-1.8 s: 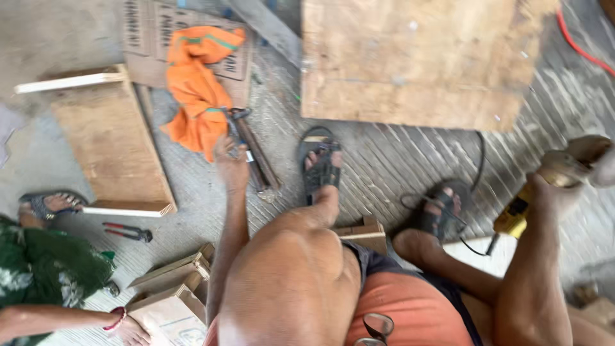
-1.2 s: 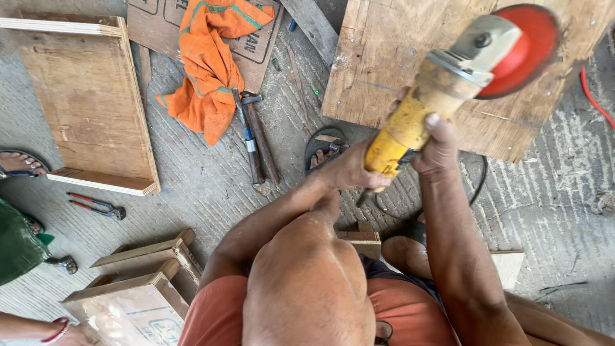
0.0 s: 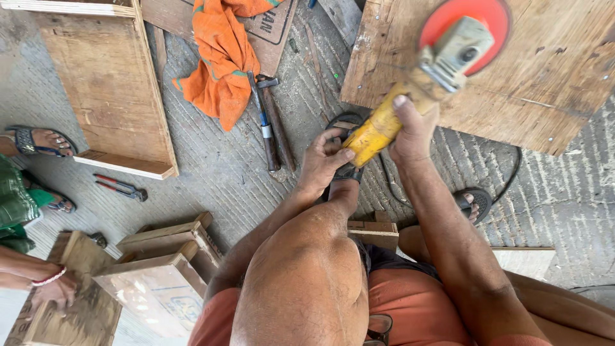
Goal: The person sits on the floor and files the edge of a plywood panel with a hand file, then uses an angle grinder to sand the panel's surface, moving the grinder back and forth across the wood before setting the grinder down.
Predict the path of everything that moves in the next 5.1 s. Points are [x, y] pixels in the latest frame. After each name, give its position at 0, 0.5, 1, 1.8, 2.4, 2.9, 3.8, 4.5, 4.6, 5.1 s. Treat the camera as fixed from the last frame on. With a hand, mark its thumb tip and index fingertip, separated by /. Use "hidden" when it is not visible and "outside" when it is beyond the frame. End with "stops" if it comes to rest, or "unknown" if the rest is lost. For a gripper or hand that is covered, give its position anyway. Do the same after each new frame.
yellow angle grinder with red disc: [423, 91] [313, 110] [319, 114] [323, 90] [325, 85] [323, 122] [367, 135] [351, 134] [336, 130] [361, 133]
left hand: [351, 153]/[339, 134] [324, 171]/[300, 135] [330, 173]/[306, 140] [336, 151]/[309, 119] [335, 149]/[312, 119] [334, 178]/[311, 145] [353, 183]/[334, 145] [343, 185]/[324, 145] [339, 184]/[321, 145] [346, 189]/[332, 145]
right hand: [397, 104]/[402, 85] [298, 137]/[307, 113] [303, 135]/[309, 113] [309, 112]/[316, 87] [309, 105]/[319, 83] [307, 141]/[317, 116] [346, 155]/[345, 137] [331, 154]/[330, 133] [318, 151]/[320, 130] [340, 154]/[338, 136]

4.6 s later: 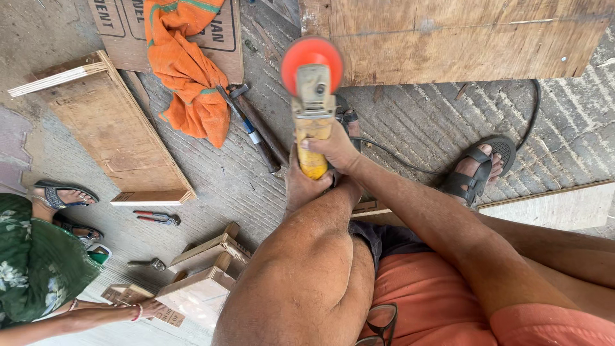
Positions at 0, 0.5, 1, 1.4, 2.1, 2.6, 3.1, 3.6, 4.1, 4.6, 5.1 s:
yellow angle grinder with red disc: [313, 115] [340, 110] [381, 108] [459, 107] [496, 86] [475, 73] [456, 20] [436, 27] [464, 51] [505, 79] [512, 66]
left hand: [332, 168]/[304, 134] [341, 172]/[315, 131] [356, 172]/[338, 121] [403, 164]/[403, 105] [431, 147]/[434, 83] [420, 144]/[413, 81] [428, 124]/[423, 79] [417, 124]/[411, 81] [424, 134]/[411, 94] [435, 137]/[443, 76] [439, 132]/[446, 68]
right hand: [299, 142]/[296, 120] [323, 139]/[319, 120] [362, 131]/[356, 113] [442, 122]/[429, 104] [484, 99]/[469, 80] [462, 85]/[458, 66] [545, 70]/[555, 69] [554, 68]/[554, 72] [506, 115]/[486, 119] [479, 85]/[482, 78] [478, 81]/[484, 72]

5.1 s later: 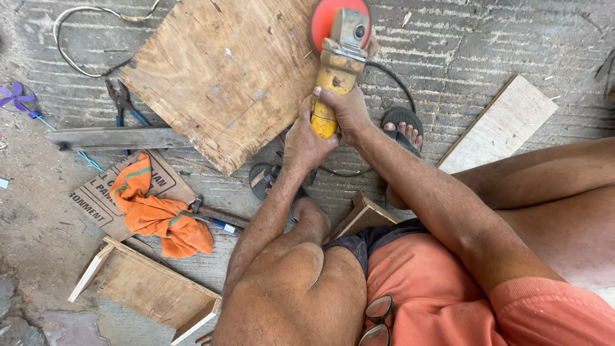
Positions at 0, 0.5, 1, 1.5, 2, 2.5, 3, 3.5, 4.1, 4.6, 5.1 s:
yellow angle grinder with red disc: [339, 67] [332, 68] [322, 62] [277, 0] outside [328, 30] [288, 3] [284, 3] [295, 20] [276, 20] [229, 75]
left hand: [337, 138]/[306, 97] [334, 136]/[300, 99] [334, 127]/[295, 81] [306, 75]/[254, 37] [309, 51]/[263, 14] [337, 103]/[305, 56] [313, 81]/[284, 43] [312, 81]/[287, 49] [312, 101]/[285, 64] [308, 96]/[273, 67] [279, 129]/[251, 111]
right hand: [319, 94]/[326, 83] [311, 91]/[319, 79] [303, 82]/[314, 68] [251, 22]/[261, 21] outside [302, 48]/[311, 44] [262, 25]/[272, 19] [251, 16]/[264, 14] [263, 32]/[273, 26] [250, 44]/[257, 36] [211, 105]/[218, 86]

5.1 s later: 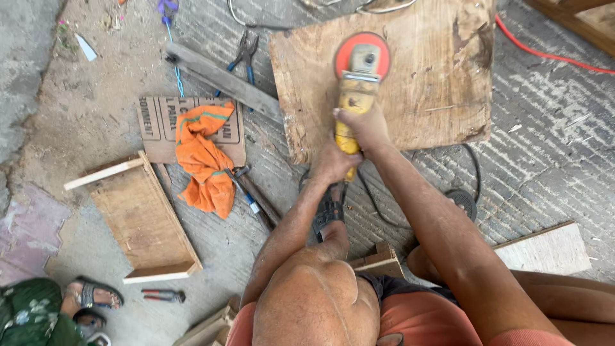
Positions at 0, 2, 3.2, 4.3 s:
yellow angle grinder with red disc: [357, 94] [332, 134] [344, 65] [331, 107]
left hand: [364, 157]/[346, 129] [340, 192]/[310, 155] [366, 127]/[338, 102] [347, 166]/[322, 138]
right hand: [333, 110]/[344, 97] [384, 40]/[398, 22] [330, 85]/[334, 72] [316, 128]/[320, 113]

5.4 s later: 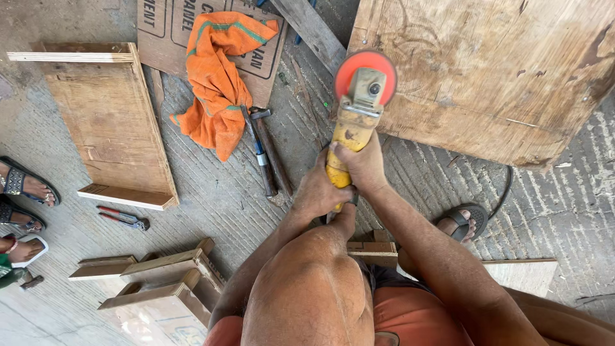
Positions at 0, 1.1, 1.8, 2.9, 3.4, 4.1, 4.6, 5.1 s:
yellow angle grinder with red disc: [355, 123] [331, 96] [342, 106] [333, 110] [325, 125] [347, 115] [344, 123] [341, 89]
left hand: [359, 192]/[332, 151] [343, 166]/[310, 125] [353, 172]/[319, 134] [346, 176]/[312, 139] [268, 154]/[299, 146] [353, 179]/[323, 142] [351, 186]/[325, 150] [355, 159]/[323, 123]
right hand: [335, 148]/[351, 131] [312, 121]/[331, 99] [324, 130]/[339, 105] [317, 136]/[336, 112] [311, 148]/[334, 124] [328, 139]/[345, 115] [326, 145]/[348, 121] [323, 117]/[343, 91]

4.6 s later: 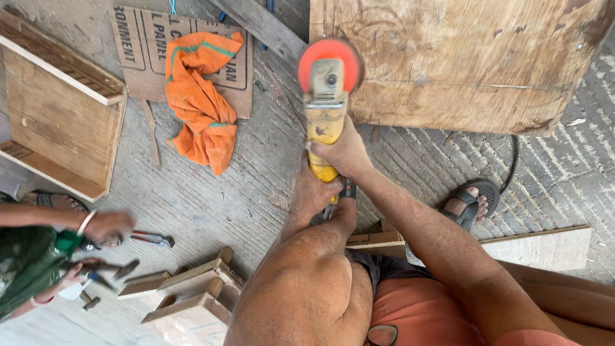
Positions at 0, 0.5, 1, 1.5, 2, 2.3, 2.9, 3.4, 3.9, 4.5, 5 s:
yellow angle grinder with red disc: [326, 117] [315, 84] [310, 57] [305, 25] [330, 27] [321, 7] [330, 23] [406, 56] [321, 34] [309, 86] [317, 50]
left hand: [343, 179]/[313, 147] [342, 151]/[306, 121] [339, 133]/[306, 102] [336, 103]/[302, 77] [353, 108]/[321, 71] [351, 95]/[319, 62] [353, 109]/[317, 68] [387, 143]/[364, 91] [344, 114]/[309, 74] [337, 153]/[301, 120] [343, 126]/[306, 93]
right hand: [310, 143]/[330, 114] [300, 116]/[318, 86] [297, 92]/[314, 64] [290, 62]/[308, 42] [310, 59]/[327, 34] [303, 45]/[321, 23] [314, 56]/[325, 37] [378, 82]/[386, 63] [302, 65]/[315, 39] [297, 115]/[311, 87] [299, 83]/[312, 54]

